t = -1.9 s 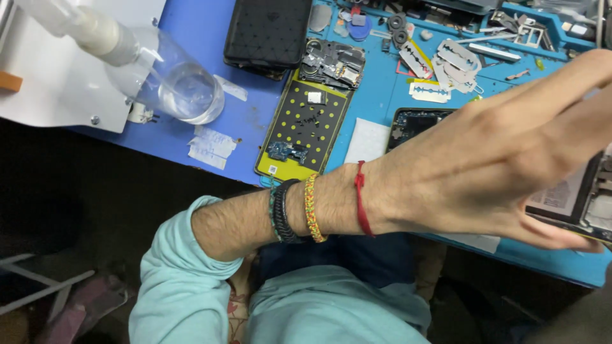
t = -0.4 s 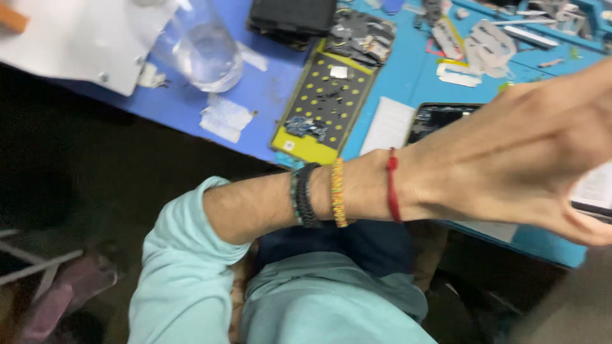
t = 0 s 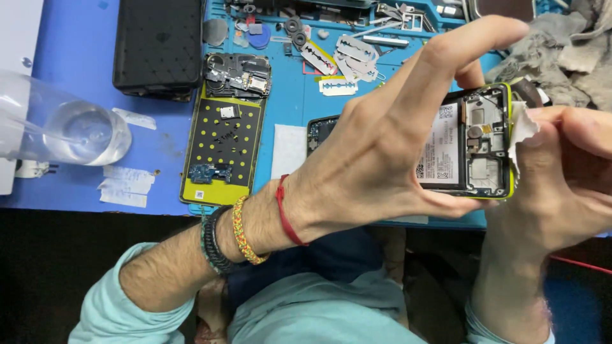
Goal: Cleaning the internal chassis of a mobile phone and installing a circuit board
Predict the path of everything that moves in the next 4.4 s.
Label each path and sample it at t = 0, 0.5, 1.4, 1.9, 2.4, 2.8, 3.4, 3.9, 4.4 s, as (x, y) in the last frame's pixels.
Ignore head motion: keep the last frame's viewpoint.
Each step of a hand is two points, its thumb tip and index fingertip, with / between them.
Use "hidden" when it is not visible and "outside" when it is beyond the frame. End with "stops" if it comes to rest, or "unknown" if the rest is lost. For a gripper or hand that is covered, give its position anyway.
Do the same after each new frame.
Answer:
open phone chassis with yellow-green rim: (421, 145) (414, 150) (416, 150) (444, 149) (449, 147) (452, 145) (452, 147) (450, 147) (435, 152)
white cleaning cloth: (522, 129) (529, 135) (518, 151) (498, 156) (486, 160) (480, 160) (483, 161) (481, 160) (490, 158)
left hand: (500, 170)/(506, 36) (514, 168)/(517, 62) (512, 180)/(517, 77) (505, 197)/(490, 33) (506, 202)/(470, 23) (502, 214)/(461, 23) (510, 213)/(444, 12) (503, 209)/(451, 16) (498, 186)/(466, 45)
right hand: (537, 122)/(571, 127) (536, 129)/(554, 129) (534, 134)/(537, 140) (537, 139)/(564, 159) (528, 140)/(561, 158) (523, 134)/(543, 151) (530, 137)/(563, 151) (527, 135)/(550, 157) (523, 138)/(552, 154)

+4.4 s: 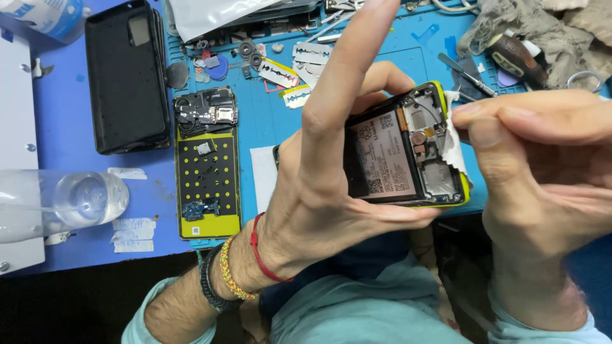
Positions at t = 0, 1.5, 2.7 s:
open phone chassis with yellow-green rim: (378, 155) (360, 153) (350, 175)
white cleaning cloth: (453, 141) (484, 123) (484, 165)
left hand: (463, 172)/(368, 43) (455, 159)/(422, 107) (438, 229)/(433, 84)
right hand: (483, 113)/(518, 124) (510, 110)/(493, 106) (583, 141)/(531, 151)

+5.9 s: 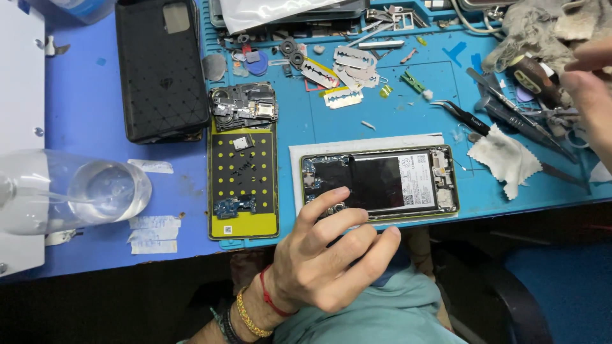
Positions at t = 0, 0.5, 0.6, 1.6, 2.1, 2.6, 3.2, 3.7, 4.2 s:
white cleaning cloth: (505, 159) (505, 159) (505, 159) (492, 140) (500, 150) (507, 158) stops
left hand: (373, 241)/(394, 233) (378, 234)/(393, 228) (385, 230)/(397, 226) (412, 251)/(429, 269) (385, 207)/(395, 187) (356, 234)/(333, 156) (347, 236)/(335, 153) (349, 222)/(323, 139) (349, 234)/(329, 147)
right hand: (567, 72)/(572, 52) (548, 112)/(546, 103) (547, 136)/(537, 120) (504, 149)/(492, 142) unknown

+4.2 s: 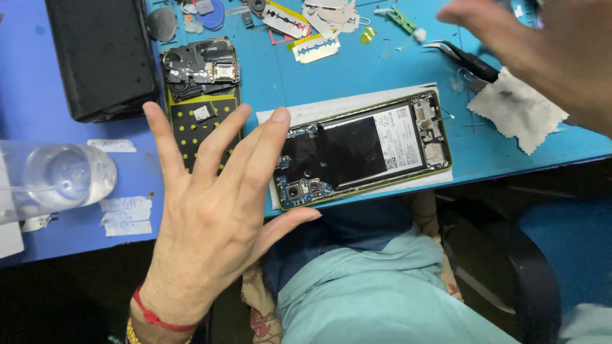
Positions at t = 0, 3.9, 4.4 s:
small blue circuit board: hidden (342, 153) (450, 107)
left hand: (324, 210)/(280, 117) (308, 159)/(318, 181) (405, 139)/(397, 124)
right hand: (456, 24)/(452, 8) (435, 166)/(471, 54) (479, 118)/(497, 91)

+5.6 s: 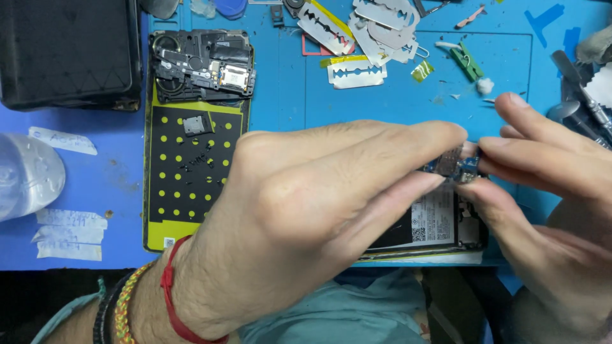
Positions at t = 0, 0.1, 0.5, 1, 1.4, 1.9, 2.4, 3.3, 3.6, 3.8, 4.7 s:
small blue circuit board: (453, 164) (448, 160) (445, 159) (441, 158) (443, 159) (443, 169) (437, 191) (473, 159) (470, 160) (467, 162) (466, 164)
left hand: (429, 180)/(444, 138) (424, 175)/(442, 134) (418, 170)/(429, 134) (412, 165)/(426, 139) (422, 170)/(438, 134) (408, 160)/(454, 123) (417, 173)/(475, 133) (458, 187)/(457, 148) (454, 184)/(455, 145) (449, 180)/(451, 148) (449, 188)/(447, 149)
right hand: (466, 182)/(501, 138) (459, 181)/(497, 140) (471, 183)/(500, 137) (471, 184)/(502, 138) (462, 184)/(493, 141) (430, 205)/(451, 189) (437, 204)/(461, 157) (488, 174)/(521, 136) (487, 178)/(516, 136) stops

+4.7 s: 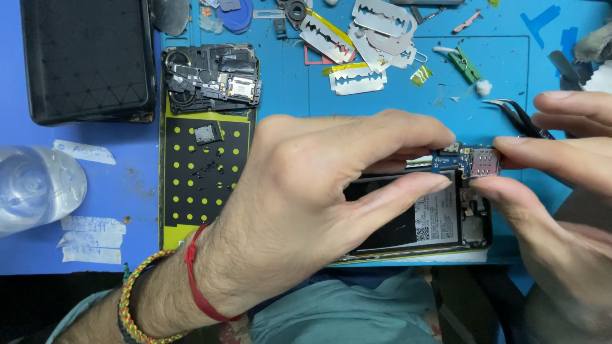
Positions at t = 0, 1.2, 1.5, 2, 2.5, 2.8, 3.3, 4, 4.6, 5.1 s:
small blue circuit board: (466, 161) (464, 162) (461, 161) (459, 161) (459, 160) (459, 159) (465, 170) (459, 179) (478, 174) (478, 212)
left hand: (448, 184)/(444, 146) (452, 185)/(450, 151) (445, 178)/(447, 150) (438, 172)/(433, 148) (433, 168)/(436, 145) (437, 172)/(434, 148) (443, 178)/(449, 151) (446, 184)/(446, 176) (452, 200)/(466, 182) (487, 254)/(481, 232)
right hand: (490, 174)/(512, 136) (487, 168)/(501, 135) (483, 170)/(507, 139) (486, 182)/(509, 145) (483, 178)/(510, 144) (488, 173)/(507, 141) (495, 172)/(517, 175) (479, 180)/(503, 180) (490, 154)/(516, 152) (490, 162)/(509, 165)

